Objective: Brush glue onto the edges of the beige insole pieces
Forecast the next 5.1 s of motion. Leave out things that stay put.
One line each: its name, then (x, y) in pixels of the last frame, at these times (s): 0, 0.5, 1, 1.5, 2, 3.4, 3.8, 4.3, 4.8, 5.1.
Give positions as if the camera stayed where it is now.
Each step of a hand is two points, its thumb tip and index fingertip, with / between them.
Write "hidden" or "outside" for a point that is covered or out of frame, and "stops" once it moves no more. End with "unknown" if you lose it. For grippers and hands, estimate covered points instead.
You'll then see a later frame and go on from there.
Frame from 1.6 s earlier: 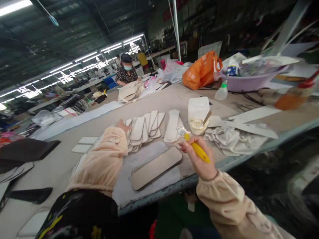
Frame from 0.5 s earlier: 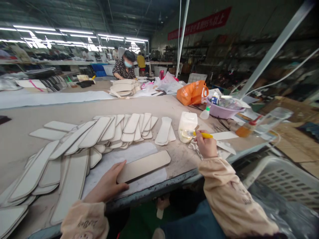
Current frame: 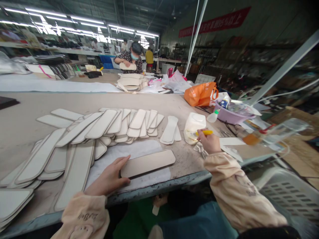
yellow-handled glue brush: (202, 133) (218, 140) (166, 159) (144, 163) (183, 152) (185, 159) (151, 173) (152, 166) (154, 163) (181, 157)
right hand: (198, 131)/(197, 134) (215, 135)/(212, 138) (165, 154)/(163, 157) (142, 158)/(143, 162) (181, 148)/(178, 156) (179, 156)/(179, 156) (149, 171)/(147, 171) (149, 162)/(148, 167) (152, 159)/(150, 164) (176, 152)/(173, 158)

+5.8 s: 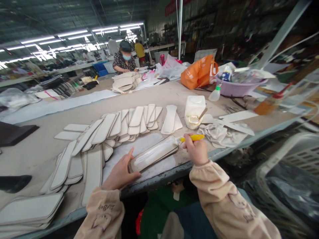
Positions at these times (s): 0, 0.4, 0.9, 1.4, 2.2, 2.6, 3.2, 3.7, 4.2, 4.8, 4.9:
yellow-handled glue brush: (189, 138) (217, 129) (227, 127) (217, 129) (216, 128) (217, 128) (196, 133) (176, 138) stops
white insole liner: (169, 119) (169, 119) (171, 117) (171, 116) (172, 116) (171, 119) (159, 148) (155, 154) stops
left hand: (139, 172)/(133, 149) (154, 142)/(151, 136) (172, 131)/(170, 128) unknown
right hand: (186, 134)/(184, 143) (220, 125)/(213, 126) (230, 123)/(222, 125) (220, 125)/(213, 126) (220, 124)/(212, 126) (220, 123)/(212, 125) (187, 134)/(191, 127) (172, 141)/(173, 135) stops

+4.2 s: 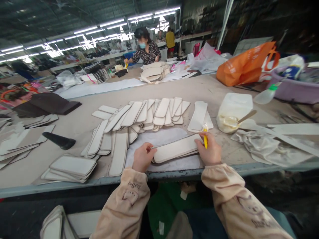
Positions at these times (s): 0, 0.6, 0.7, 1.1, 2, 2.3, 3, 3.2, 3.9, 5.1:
yellow-handled glue brush: (205, 137) (206, 138) (206, 138) (207, 138) (210, 135) (211, 136) (209, 136) (208, 138) (207, 137) (226, 128)
white insole liner: (177, 148) (175, 148) (175, 148) (176, 149) (178, 148) (178, 148) (176, 150) (175, 149) (177, 149) (183, 154)
left hand: (154, 150)/(153, 148) (156, 157)/(153, 148) (156, 158)/(153, 149) (157, 157)/(153, 149) (157, 156)/(154, 150) (158, 156)/(155, 150) (156, 158)/(156, 150) (155, 158)/(156, 150) (157, 155)/(155, 149) (180, 147)/(180, 148)
right hand: (197, 140)/(201, 134) (197, 140)/(202, 134) (197, 140)/(202, 134) (198, 141)/(202, 134) (200, 140)/(205, 134) (200, 140)/(205, 134) (197, 140)/(204, 134) (197, 140)/(203, 134) (197, 140)/(203, 134) (205, 136)/(221, 129)

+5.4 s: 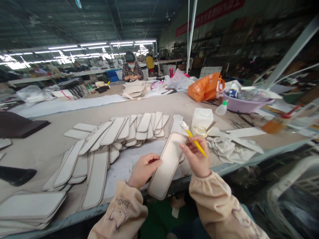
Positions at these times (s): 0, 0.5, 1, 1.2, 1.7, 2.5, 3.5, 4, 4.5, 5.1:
yellow-handled glue brush: (194, 140) (202, 140) (203, 141) (201, 141) (206, 140) (207, 140) (198, 141) (206, 141) (204, 141) (175, 156)
beige insole piece: (167, 166) (179, 173) (180, 176) (180, 177) (184, 173) (184, 178) (180, 177) (149, 130) (144, 127) (141, 125)
white insole liner: (167, 166) (179, 173) (180, 176) (180, 177) (184, 173) (184, 178) (180, 177) (149, 130) (144, 127) (141, 125)
left hand: (162, 161)/(161, 163) (180, 176)/(182, 176) (184, 180)/(185, 180) (183, 180)/(184, 180) (189, 202)/(190, 194) (189, 202)/(191, 192) (179, 174)/(182, 172) (155, 127)/(153, 129) unknown
right hand: (181, 146)/(191, 141) (188, 143)/(198, 139) (190, 143)/(199, 139) (188, 143)/(198, 140) (194, 140)/(204, 138) (193, 141)/(203, 139) (185, 145)/(195, 141) (196, 146)/(203, 142) (196, 144)/(198, 141) (175, 154)/(170, 155)

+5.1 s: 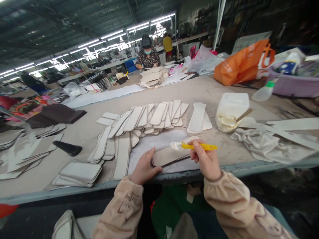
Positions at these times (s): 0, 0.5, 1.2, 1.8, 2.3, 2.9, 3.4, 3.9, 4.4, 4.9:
yellow-handled glue brush: (194, 146) (168, 153) (200, 147) (170, 160) (207, 145) (194, 149) (262, 134) (290, 135) (274, 134) (227, 134)
white insole liner: (197, 118) (197, 118) (197, 118) (197, 118) (197, 118) (197, 118) (197, 118) (198, 114) (197, 115) (182, 147)
left hand: (161, 169)/(156, 148) (161, 167)/(154, 146) (160, 166)/(153, 145) (160, 169)/(153, 145) (161, 167)/(153, 144) (161, 167)/(153, 144) (171, 145)/(166, 137) (201, 131)/(197, 129) (197, 117)/(194, 119) (163, 152)/(161, 156)
right hand: (195, 143)/(189, 145) (167, 148)/(169, 164) (194, 147)/(195, 145) (169, 156)/(168, 160) (203, 142)/(203, 143) (193, 145)/(190, 149) (266, 129)/(249, 131) (302, 129)/(276, 130) (266, 132)/(258, 128) (212, 137)/(221, 133)

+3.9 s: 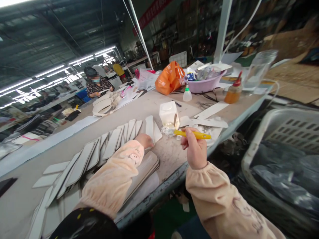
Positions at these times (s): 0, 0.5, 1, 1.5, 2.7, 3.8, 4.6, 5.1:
yellow-handled glue brush: (188, 134) (179, 137) (159, 147) (152, 155) (154, 157) (154, 154) (132, 183) (156, 154)
beige insole piece: (143, 172) (143, 172) (143, 172) (138, 181) (141, 177) (138, 181) (134, 184) (137, 182)
white insole liner: (150, 129) (141, 135) (137, 172) (137, 178) (140, 175) (137, 180) (133, 183) (137, 181)
left hand: (153, 145)/(151, 144) (131, 142)/(133, 143) (110, 195)/(112, 200) (110, 199)/(111, 207) (114, 206)/(110, 202) (115, 205)/(114, 197) stops
right hand: (189, 129)/(183, 132) (174, 139)/(172, 135) (150, 154)/(156, 147) (147, 163)/(148, 158) (148, 165)/(151, 157) (149, 162)/(151, 156) (131, 195)/(131, 189) (151, 162)/(153, 157)

